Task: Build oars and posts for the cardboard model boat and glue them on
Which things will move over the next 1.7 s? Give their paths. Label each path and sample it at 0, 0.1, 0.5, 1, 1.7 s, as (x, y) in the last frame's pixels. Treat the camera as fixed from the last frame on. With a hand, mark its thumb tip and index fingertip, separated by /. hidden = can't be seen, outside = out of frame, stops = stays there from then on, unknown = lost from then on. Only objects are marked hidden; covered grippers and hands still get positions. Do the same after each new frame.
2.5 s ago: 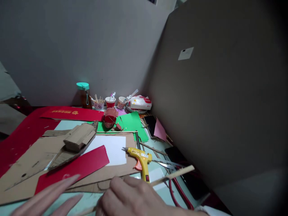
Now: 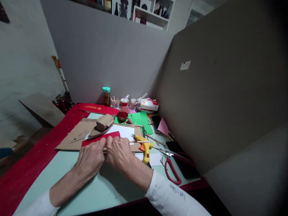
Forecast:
thin wooden stick: (131, 143) (131, 142) (131, 140) (99, 123) (86, 148)
right hand: (107, 148)/(110, 145) (107, 147)/(110, 145) (109, 142)/(110, 140) (101, 129)/(98, 131) (88, 166)/(79, 161)

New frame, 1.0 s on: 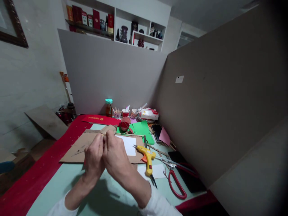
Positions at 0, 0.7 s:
thin wooden stick: (103, 134) (93, 160)
left hand: (106, 134)/(104, 146) (93, 154)/(94, 163)
right hand: (105, 140)/(102, 143) (94, 178)/(86, 172)

